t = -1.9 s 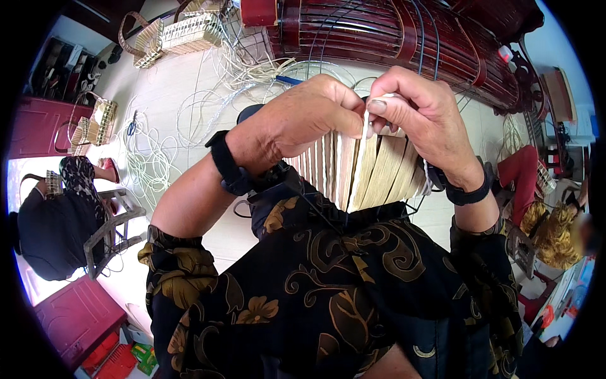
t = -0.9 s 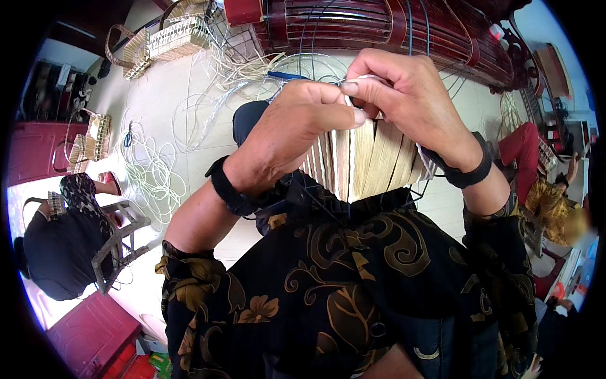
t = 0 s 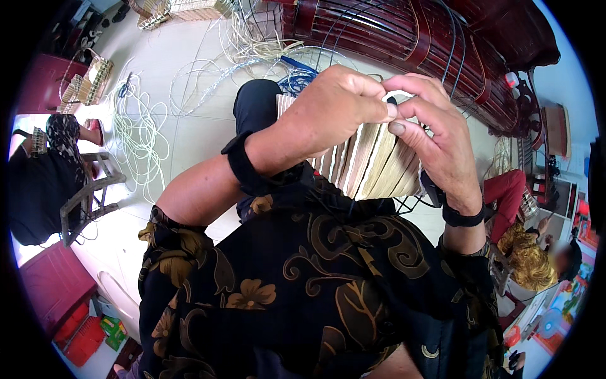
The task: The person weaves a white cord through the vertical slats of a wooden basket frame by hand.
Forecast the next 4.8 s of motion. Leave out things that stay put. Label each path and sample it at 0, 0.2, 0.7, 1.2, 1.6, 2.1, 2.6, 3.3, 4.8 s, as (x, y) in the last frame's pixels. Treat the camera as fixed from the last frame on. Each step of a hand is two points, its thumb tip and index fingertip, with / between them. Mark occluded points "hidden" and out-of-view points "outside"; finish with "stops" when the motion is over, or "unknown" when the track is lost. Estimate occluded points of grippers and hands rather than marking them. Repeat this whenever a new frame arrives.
wire-frame basket with beige slats: (369, 156) (366, 156) (372, 156) (375, 158) (376, 160) (377, 156) (382, 154) (383, 154) (392, 164)
white twisted cord: (396, 96) (392, 97) (381, 94) (383, 95) (380, 93) (384, 91) (389, 86) (376, 91) (398, 108)
left hand: (388, 111)/(380, 125) (389, 110)/(374, 122) (381, 107)/(370, 119) (380, 107)/(369, 120) (379, 107)/(380, 114) (379, 105)/(375, 115) (384, 99)/(379, 111) (386, 104)/(378, 111) (374, 108)/(368, 108)
right hand: (394, 126)/(397, 120) (392, 126)/(396, 120) (384, 123)/(388, 120) (397, 124)/(394, 119) (392, 122)/(391, 120) (395, 124)/(395, 122) (397, 118)/(401, 111) (385, 84)/(387, 84) (409, 103)/(413, 102)

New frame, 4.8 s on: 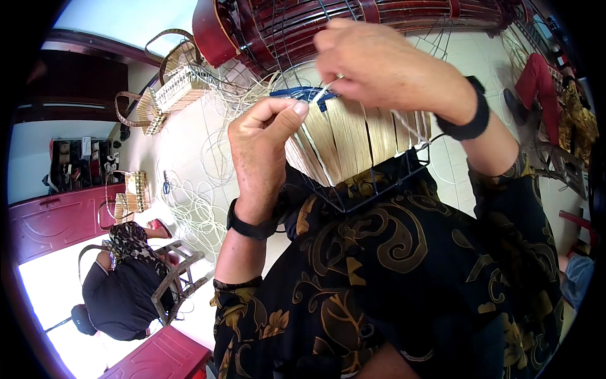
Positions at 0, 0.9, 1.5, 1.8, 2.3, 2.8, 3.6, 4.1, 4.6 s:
wire-frame basket with beige slats: (355, 137) (345, 143) (330, 147) (321, 151) (323, 148) (328, 145) (354, 140) (356, 133) (350, 139)
white twisted cord: (328, 88) (304, 63) (305, 69) (330, 111) (330, 115) (315, 77) (324, 110) (352, 86) (321, 110)
left hand: (302, 105)/(301, 108) (316, 101)/(317, 107) (324, 96)/(327, 103) (310, 107)/(328, 113) (318, 118)/(331, 112) (316, 122)/(325, 117) (301, 121)/(309, 124) (296, 121)/(306, 122) (295, 120)/(305, 126)
right hand: (337, 76)/(339, 72) outside (328, 111)/(329, 93) (336, 114)/(337, 105) (335, 111)/(336, 106) (334, 114)/(333, 109) (347, 107)/(346, 110) (354, 64)/(337, 64) (352, 107)/(341, 103)

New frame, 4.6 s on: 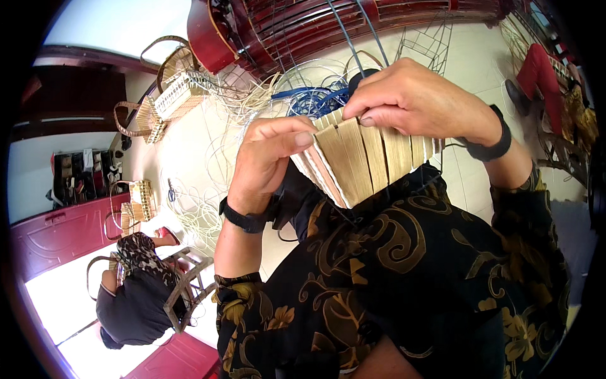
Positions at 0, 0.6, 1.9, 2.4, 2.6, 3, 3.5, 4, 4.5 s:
wire-frame basket with beige slats: (365, 156) (356, 169) (372, 105) (376, 128) (373, 135) (363, 146) (368, 149) (371, 151) (371, 145)
white twisted cord: (333, 126) (321, 140) (379, 52) (386, 71) (375, 73) (357, 89) (362, 86) (370, 87) (368, 89)
left hand: (306, 138)/(317, 142) (312, 133)/(324, 138) (298, 56)/(310, 64) (317, 92)/(328, 104) (300, 119)/(314, 130) (277, 157)/(294, 157) (283, 154)/(290, 134) (343, 214)/(319, 180) (348, 227)/(360, 213)
right hand: (366, 123)/(354, 117) (337, 136)/(327, 123) (343, 148)/(334, 127) (357, 180)/(337, 170) (359, 186)/(340, 176) (344, 207)/(325, 195) (354, 221)/(339, 208) (362, 232)/(350, 225) (360, 228)/(333, 215)

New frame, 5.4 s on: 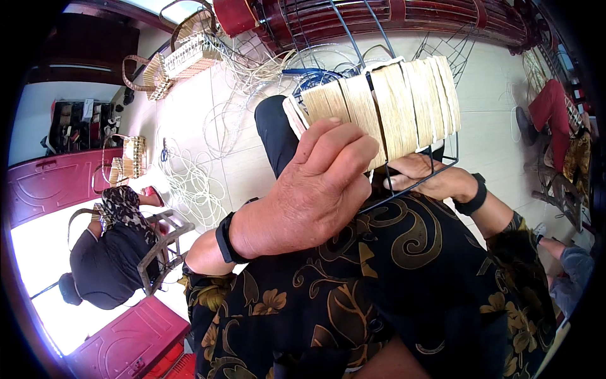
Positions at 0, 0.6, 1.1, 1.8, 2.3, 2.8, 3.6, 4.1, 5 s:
wire-frame basket with beige slats: (377, 116) (373, 116) (379, 111) (378, 114) (367, 114) (358, 119) (357, 130) (354, 131) (360, 124)
white twisted cord: (383, 63) (378, 193) (463, 220) (459, 187) (379, 185) (353, 192) (354, 195) (349, 193) (347, 193)
left hand: (356, 185)/(375, 153) (352, 195)/(351, 188) (362, 189)/(365, 174) (355, 184)/(355, 180) (359, 183)/(355, 175) (305, 62)/(316, 65) (322, 90)/(328, 99) (324, 106)/(326, 112) (333, 84)/(331, 115)
right hand: (386, 188)/(367, 165) (415, 204)/(407, 170) (532, 311)/(534, 280) (565, 226)/(572, 203) (363, 202)/(380, 179) (363, 215)/(378, 206) (365, 211)/(377, 204) (362, 207)/(373, 194) (359, 207)/(375, 197)

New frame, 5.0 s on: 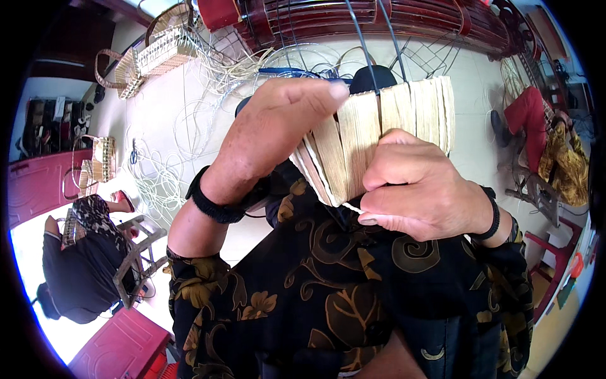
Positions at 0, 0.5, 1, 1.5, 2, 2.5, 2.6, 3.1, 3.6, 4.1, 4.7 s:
wire-frame basket with beige slats: (369, 137) (376, 138) (365, 144) (370, 159) (372, 156) (364, 154) (366, 149) (371, 150) (372, 145) (359, 149) (365, 152)
white twisted cord: (352, 208) (356, 201) (358, 186) (355, 140) (386, 145) (374, 153) (367, 167) (353, 185) (353, 177) (348, 181) (327, 195)
left hand: (342, 92)/(334, 124) (344, 116)/(333, 128) (354, 120)/(348, 110) (351, 159)/(359, 142) (351, 145)/(346, 141) (339, 141)/(341, 139) (338, 139)/(340, 139) (338, 141)/(336, 139) (340, 135)/(339, 138) (343, 141)/(341, 137) (334, 163)/(335, 151)
right hand: (366, 223)/(382, 212) (372, 206)/(388, 194) (368, 170)/(379, 152) (383, 127)/(388, 111) (380, 117)/(369, 93) (378, 130)/(367, 89) (390, 169)/(366, 100) (381, 191)/(366, 109) (387, 186)/(372, 104) (375, 186)/(366, 103) (378, 189)/(364, 109)

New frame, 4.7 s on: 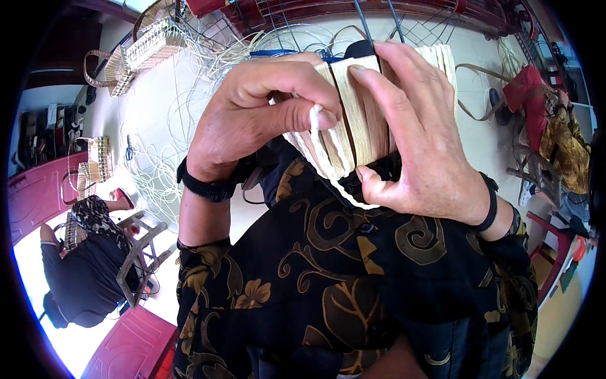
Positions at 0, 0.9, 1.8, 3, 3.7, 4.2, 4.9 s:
wire-frame basket with beige slats: (365, 118) (361, 111) (361, 111) (373, 106) (377, 101) (376, 98) (376, 110)
white twisted cord: (327, 166) (333, 160) (349, 127) (419, 131) (406, 213) (414, 188) (410, 113)
left hand: (332, 129)/(333, 118) (331, 120)/(331, 108) (338, 111)/(335, 96) (350, 129)/(355, 102) (344, 156)/(352, 129) (349, 152)/(356, 133) (345, 158)/(359, 80)
right hand: (381, 162)/(362, 72) (380, 164)/(340, 87) (357, 163)/(367, 128) (391, 161)/(403, 148) (392, 177)/(397, 171) (389, 163)/(392, 153) (394, 127)/(395, 116)

